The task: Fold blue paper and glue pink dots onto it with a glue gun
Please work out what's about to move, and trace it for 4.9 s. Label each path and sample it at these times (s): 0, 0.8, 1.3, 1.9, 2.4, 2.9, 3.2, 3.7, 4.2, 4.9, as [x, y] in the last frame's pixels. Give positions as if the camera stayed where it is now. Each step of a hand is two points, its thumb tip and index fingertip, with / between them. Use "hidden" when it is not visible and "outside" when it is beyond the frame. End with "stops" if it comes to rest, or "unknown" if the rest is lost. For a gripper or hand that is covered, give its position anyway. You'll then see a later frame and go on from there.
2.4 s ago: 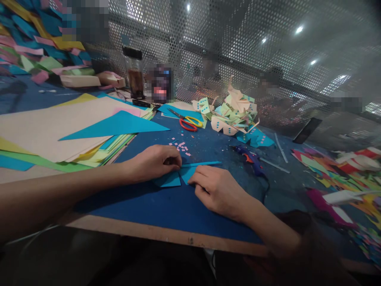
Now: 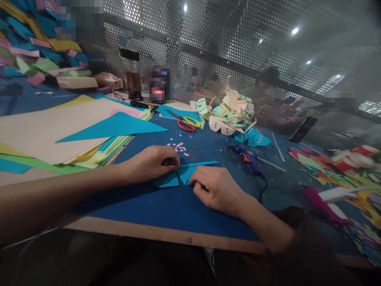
folded blue paper: [180, 174] [180, 175] [180, 177] [183, 175] [186, 174] [186, 176] [188, 176] [195, 164] [196, 164] [193, 176]
left hand: [174, 166]/[177, 169] [173, 165]/[177, 169] [172, 165]/[175, 167] [175, 162]/[179, 166] [177, 161]/[181, 164] [176, 162]/[180, 167] [176, 158]/[181, 161] [175, 143]/[170, 128] [182, 168]/[186, 163] [180, 168]/[178, 170]
right hand: [197, 182]/[191, 186] [193, 165]/[191, 164] [194, 171]/[197, 173] [190, 170]/[192, 175] [191, 169]/[191, 173] [189, 172]/[188, 175] [191, 169]/[192, 173] [201, 156]/[201, 161] [199, 156]/[199, 161] [194, 166]/[195, 161]

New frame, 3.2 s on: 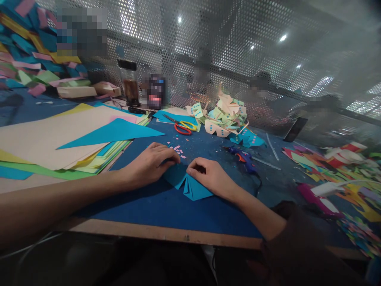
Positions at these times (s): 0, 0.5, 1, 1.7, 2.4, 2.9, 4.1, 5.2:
folded blue paper: [185, 177] [192, 165] [192, 166] [190, 177] [188, 183] stops
left hand: [173, 161]/[178, 163] [172, 146]/[166, 132] [179, 170]/[182, 164] [177, 170]/[175, 172] [178, 174]/[179, 178] [178, 173]/[176, 177] stops
right hand: [188, 170]/[188, 175] [197, 157]/[197, 162] [195, 158]/[195, 162] [191, 168]/[192, 163] [191, 175]/[187, 175] [190, 175]/[188, 175] [185, 176]/[188, 176] [183, 176]/[188, 174]

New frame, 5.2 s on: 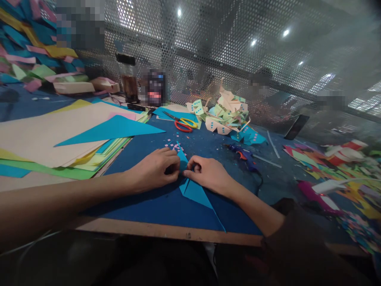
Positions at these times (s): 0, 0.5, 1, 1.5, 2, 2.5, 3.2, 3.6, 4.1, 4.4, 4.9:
left hand: [176, 170]/[175, 174] [175, 170]/[177, 172] [176, 170]/[182, 176] [175, 173]/[178, 178] [172, 173]/[172, 180] [173, 176]/[177, 182] [170, 184]/[187, 186] [170, 184]/[186, 184] [170, 184]/[184, 184] [170, 183]/[184, 183] [170, 179]/[179, 180]
right hand: [184, 173]/[189, 172] [187, 174]/[190, 171] [187, 174]/[190, 171] [189, 174]/[189, 172] [190, 174]/[189, 172] [190, 174]/[189, 172] [191, 171]/[190, 172] [193, 174]/[189, 171] [189, 171]/[189, 171] stops

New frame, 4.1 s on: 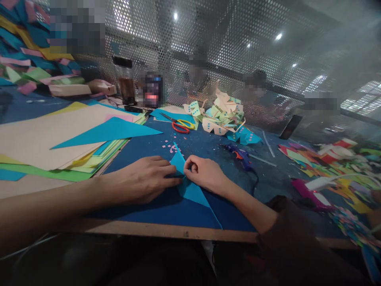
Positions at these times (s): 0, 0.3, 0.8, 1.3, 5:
left hand: [167, 184]/[181, 184] [168, 184]/[182, 184] [168, 180]/[176, 180] [166, 179]/[179, 180] [165, 170]/[171, 177]

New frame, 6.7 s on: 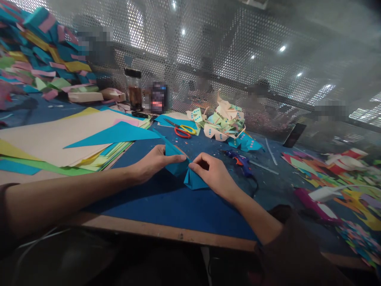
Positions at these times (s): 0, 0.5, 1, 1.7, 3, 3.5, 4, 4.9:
folded blue paper: [184, 166] [184, 164] [185, 165] [185, 162] [181, 154] [179, 154] [177, 150] [174, 147]
left hand: [188, 158]/[186, 161] [186, 152]/[181, 158] [187, 158]/[183, 158] [185, 154]/[182, 158] [189, 158]/[189, 156] [188, 154]/[186, 151] [187, 155]/[185, 153] [187, 156]/[181, 157]
right hand: [190, 164]/[194, 169] [191, 164]/[193, 171] [191, 162]/[194, 170] [191, 162]/[194, 171] [188, 159]/[194, 171] [186, 160]/[192, 172] [186, 163]/[191, 174] [193, 165]/[186, 165]

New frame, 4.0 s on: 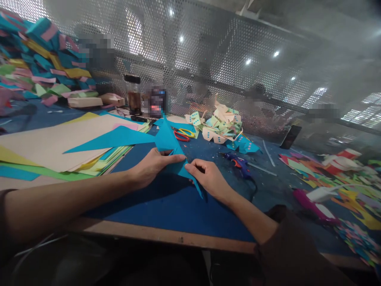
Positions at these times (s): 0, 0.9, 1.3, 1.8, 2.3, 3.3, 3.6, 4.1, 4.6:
folded blue paper: [177, 154] [174, 151] [173, 150] [172, 149] [172, 146] stops
left hand: [186, 159]/[185, 156] [186, 160]/[181, 161] [186, 164]/[181, 162] [186, 164]/[180, 163] [186, 166]/[182, 164] [187, 167]/[180, 171] [188, 166]/[178, 171] [187, 164]/[180, 169] [186, 162]/[179, 166]
right hand: [185, 166]/[191, 178] [192, 168]/[186, 168] [192, 169]/[186, 169] [191, 170]/[187, 170] [186, 170]/[189, 172] [187, 172]/[189, 172] [185, 173]/[188, 174] [185, 172]/[189, 177] [184, 171]/[186, 175]

